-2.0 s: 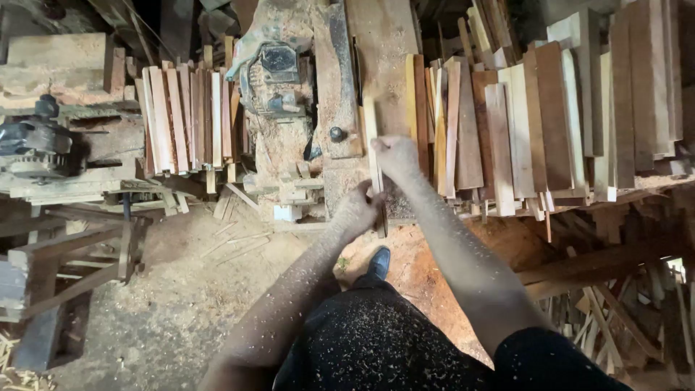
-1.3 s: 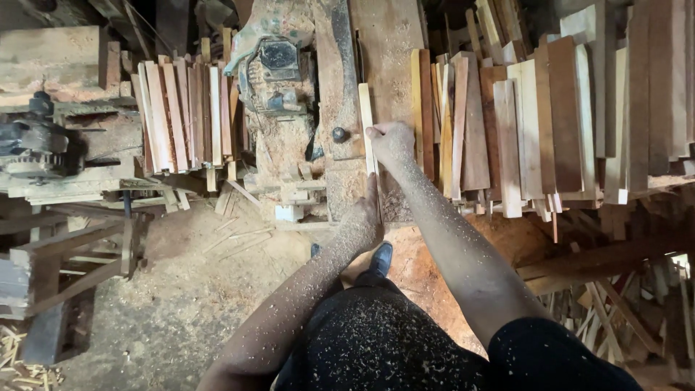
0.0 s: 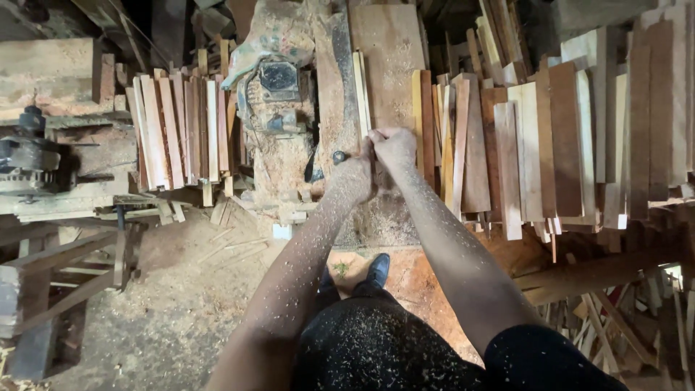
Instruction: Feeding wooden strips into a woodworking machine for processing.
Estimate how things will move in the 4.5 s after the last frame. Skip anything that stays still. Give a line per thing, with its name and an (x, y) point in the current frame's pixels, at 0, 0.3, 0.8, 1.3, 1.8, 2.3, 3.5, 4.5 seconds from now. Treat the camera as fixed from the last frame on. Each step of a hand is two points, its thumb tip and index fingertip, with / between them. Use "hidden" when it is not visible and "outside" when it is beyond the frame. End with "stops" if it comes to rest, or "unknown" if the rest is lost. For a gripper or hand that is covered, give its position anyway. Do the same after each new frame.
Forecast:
pale cream wooden strip: (362, 102) (364, 140) (393, 174) (415, 129) (389, 124) (388, 128) (391, 131) (181, 117)
bunch of yellow and brown wooden strips: (422, 128) (422, 128) (422, 128) (422, 128) (422, 128) (414, 140) (416, 141) (196, 121)
left hand: (365, 187)/(369, 144) (397, 221)/(381, 207) (414, 254)/(395, 242) (412, 193)/(400, 182) (400, 180)/(390, 178) (410, 193)/(390, 183) (411, 201)/(406, 189) (201, 162)/(200, 159)
right hand: (367, 137)/(370, 137) (369, 190)/(375, 189) (397, 221)/(399, 214) (426, 194)/(443, 182) (424, 187)/(422, 183) (433, 206)/(458, 191) (403, 209)/(408, 204) (212, 174)/(220, 162)

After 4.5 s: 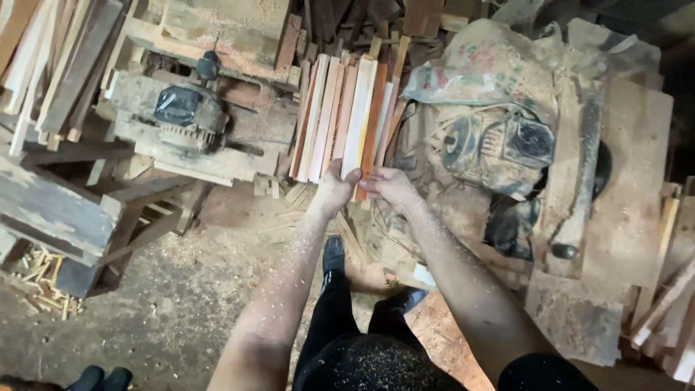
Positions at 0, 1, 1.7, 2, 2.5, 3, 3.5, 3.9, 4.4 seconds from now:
pale cream wooden strip: (357, 117) (335, 122) stops
bunch of yellow and brown wooden strips: (374, 128) (353, 128) stops
narrow pinkish wooden strip: (689, 274) (689, 274) (687, 267) (648, 271) (637, 273) (645, 255) stops
light pinkish wooden slat: (690, 303) (690, 303) (690, 303) (690, 303) (690, 303) (667, 280) (688, 291) outside outside
left hand: (361, 171)/(353, 163) (565, 291)/(575, 272) (610, 310)/(598, 295) (589, 309)/(583, 286) (604, 313)/(601, 295) (631, 304)/(623, 289) (662, 329)/(643, 317) outside/(669, 329) outside/(689, 343)
right hand: (361, 185)/(365, 170) (553, 273)/(556, 244) (627, 281)/(629, 279) (628, 289)/(612, 287) (598, 303)/(599, 294) (638, 313)/(656, 308) (650, 308)/(642, 299) outside (688, 314)/(661, 291)

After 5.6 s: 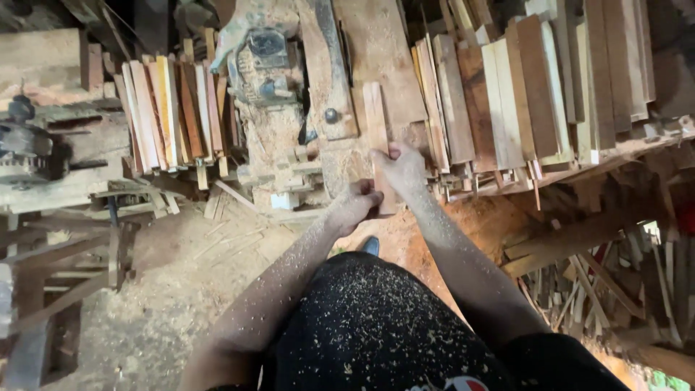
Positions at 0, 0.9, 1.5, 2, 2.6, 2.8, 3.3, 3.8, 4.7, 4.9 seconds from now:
light pinkish wooden slat: (379, 147) (370, 140) (378, 142) (370, 136) (369, 133) (368, 130) (367, 121) (365, 109) (358, 75) (357, 72)
left hand: (385, 194)/(384, 187) (395, 208)/(371, 171) (391, 195)/(389, 187) (384, 197)/(364, 173) (377, 214)/(375, 168) (373, 212)/(373, 168) (373, 201)/(372, 155) (374, 184)/(367, 144) (373, 156)/(362, 115) (374, 149)/(365, 112)
right hand: (369, 153)/(387, 145) (365, 135)/(368, 130) (369, 124)/(385, 122) (354, 138)/(368, 142) (369, 131)/(370, 132) (371, 128)/(369, 129) (368, 119)/(370, 123) (367, 112)/(366, 117) (361, 101)/(366, 99) (365, 100)/(369, 97)

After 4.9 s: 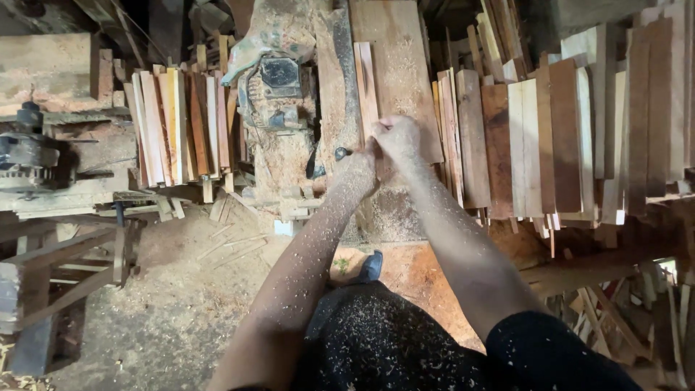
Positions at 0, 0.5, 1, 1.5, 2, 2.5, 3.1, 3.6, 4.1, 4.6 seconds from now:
light pinkish wooden slat: (367, 101) (366, 88) (377, 167) (391, 166) (374, 172) (375, 168) (373, 158) (373, 148) (373, 128) (370, 109)
left hand: (379, 183)/(372, 143) (372, 158)/(371, 127) (391, 224)/(372, 221) (392, 221)/(392, 206) (378, 252)/(367, 211) (392, 251)/(381, 199) (374, 244)/(373, 192) (373, 227)/(375, 185) (371, 201)/(372, 165) (361, 178)/(371, 153)
right hand: (373, 128)/(378, 123) (370, 119)/(371, 114) (390, 205)/(384, 198) (392, 141)/(393, 147) (367, 169)/(374, 161) (371, 160)/(376, 155) (370, 151)/(375, 146) (375, 171)/(382, 163) (372, 149)/(380, 143) (369, 136)/(375, 132)

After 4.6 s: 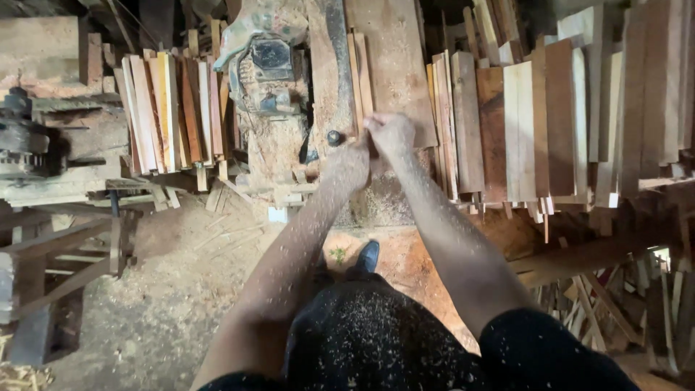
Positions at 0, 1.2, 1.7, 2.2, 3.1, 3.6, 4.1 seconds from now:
light pinkish wooden slat: (362, 93) (387, 172) (300, 136) (152, 104) (150, 110) stops
left hand: (354, 164)/(364, 139) (389, 223)/(384, 215) (318, 206)/(310, 189) (175, 158)/(164, 155) (203, 161)/(213, 148) (353, 159)/(353, 129) (456, 188)/(452, 154)
right hand: (362, 121)/(368, 117) (384, 206)/(389, 201) (310, 197)/(306, 180) (173, 150)/(195, 137) (207, 156)/(215, 142) (346, 147)/(358, 126) (445, 160)/(454, 157)

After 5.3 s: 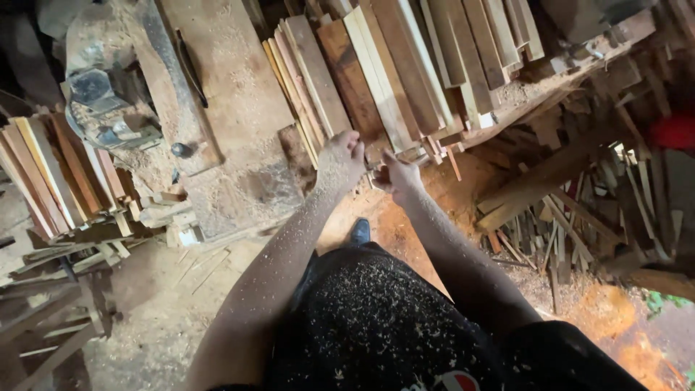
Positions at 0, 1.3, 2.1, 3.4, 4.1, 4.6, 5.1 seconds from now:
wide reddish-brown board: (354, 92) (334, 113) (263, 169) (255, 163) (248, 152) (238, 147) (243, 139)
left hand: (366, 146)/(362, 139) (351, 170)/(328, 161) (253, 200)/(257, 195) (262, 205)/(260, 201) (275, 227)/(246, 186) (267, 226)/(241, 181) (266, 211)/(248, 173)
right hand: (382, 147)/(384, 162) (333, 113)/(335, 113) (260, 163)/(273, 157) (249, 148)/(258, 142) (241, 135)/(249, 131) (247, 165)/(249, 158) (252, 152)/(251, 147)

